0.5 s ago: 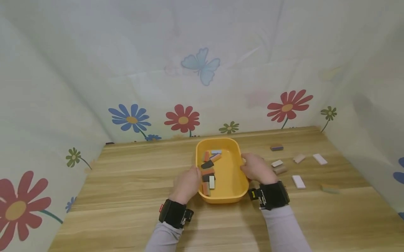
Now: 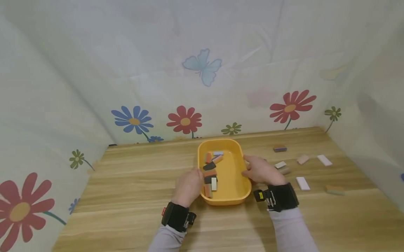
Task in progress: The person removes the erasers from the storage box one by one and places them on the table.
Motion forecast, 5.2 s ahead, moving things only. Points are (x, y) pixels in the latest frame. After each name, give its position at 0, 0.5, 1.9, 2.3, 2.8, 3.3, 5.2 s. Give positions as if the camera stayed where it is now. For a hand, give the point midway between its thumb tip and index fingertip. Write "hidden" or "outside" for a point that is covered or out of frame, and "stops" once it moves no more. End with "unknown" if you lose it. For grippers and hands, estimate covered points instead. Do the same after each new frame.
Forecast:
white eraser with pale green sleeve: (214, 184) (214, 184) hidden hidden hidden (170, 156) hidden
left hand: (203, 172) (202, 170) (217, 187) (218, 187) (222, 174) (177, 157) unknown

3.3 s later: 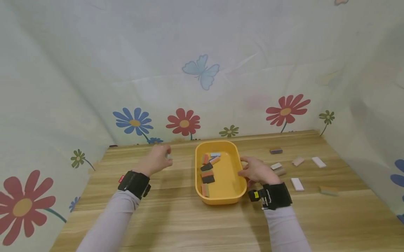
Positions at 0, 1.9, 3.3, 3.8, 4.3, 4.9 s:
white eraser with pale green sleeve: (169, 156) hidden (130, 178) stops
orange and purple striped eraser: (215, 160) (215, 160) hidden hidden hidden (190, 143)

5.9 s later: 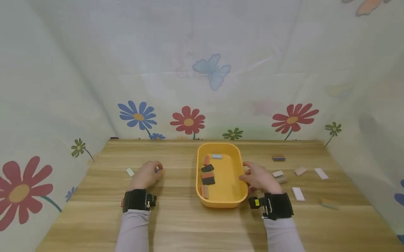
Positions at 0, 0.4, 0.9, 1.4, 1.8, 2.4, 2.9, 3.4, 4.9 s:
salmon and olive eraser: (205, 192) (205, 192) (205, 192) (205, 192) (205, 192) hidden hidden hidden (150, 158)
left hand: (167, 169) (167, 171) (169, 170) (176, 163) (201, 167) (219, 188) (214, 186) (212, 188) (159, 162)

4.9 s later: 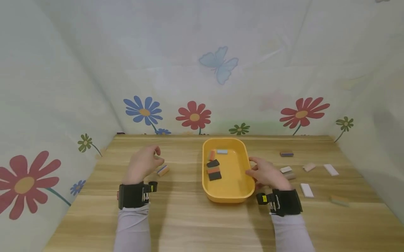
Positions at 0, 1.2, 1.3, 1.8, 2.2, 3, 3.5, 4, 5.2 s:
salmon and olive eraser: (156, 154) hidden hidden hidden (152, 168) stops
black eraser: (215, 176) (215, 176) (215, 176) (215, 176) (215, 176) hidden hidden hidden (183, 159)
left hand: (166, 158) (162, 157) (164, 154) (180, 150) (214, 161) (222, 174) (221, 175) (221, 176) (188, 161)

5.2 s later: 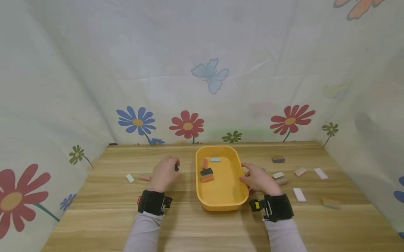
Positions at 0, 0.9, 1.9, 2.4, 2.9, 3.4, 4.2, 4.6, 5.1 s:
black eraser: (177, 167) (177, 179) (174, 180) stops
orange eraser: (207, 178) (207, 178) (207, 178) hidden hidden hidden (171, 182) (173, 193) (175, 195)
left hand: (182, 169) (179, 181) (210, 164) (216, 173) (217, 174) (219, 172) (179, 181) (179, 193) (179, 196)

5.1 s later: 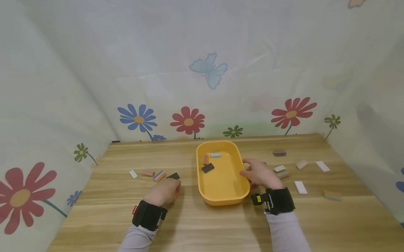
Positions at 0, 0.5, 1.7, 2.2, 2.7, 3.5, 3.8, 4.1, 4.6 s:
orange eraser: (177, 190) hidden hidden hidden hidden (173, 198) stops
black eraser: (208, 168) (208, 168) hidden hidden hidden (203, 150) (175, 150) (161, 159) (159, 163)
left hand: (181, 191) (184, 186) (214, 170) (215, 165) (216, 166) (210, 151) (182, 151) (168, 159) (163, 163)

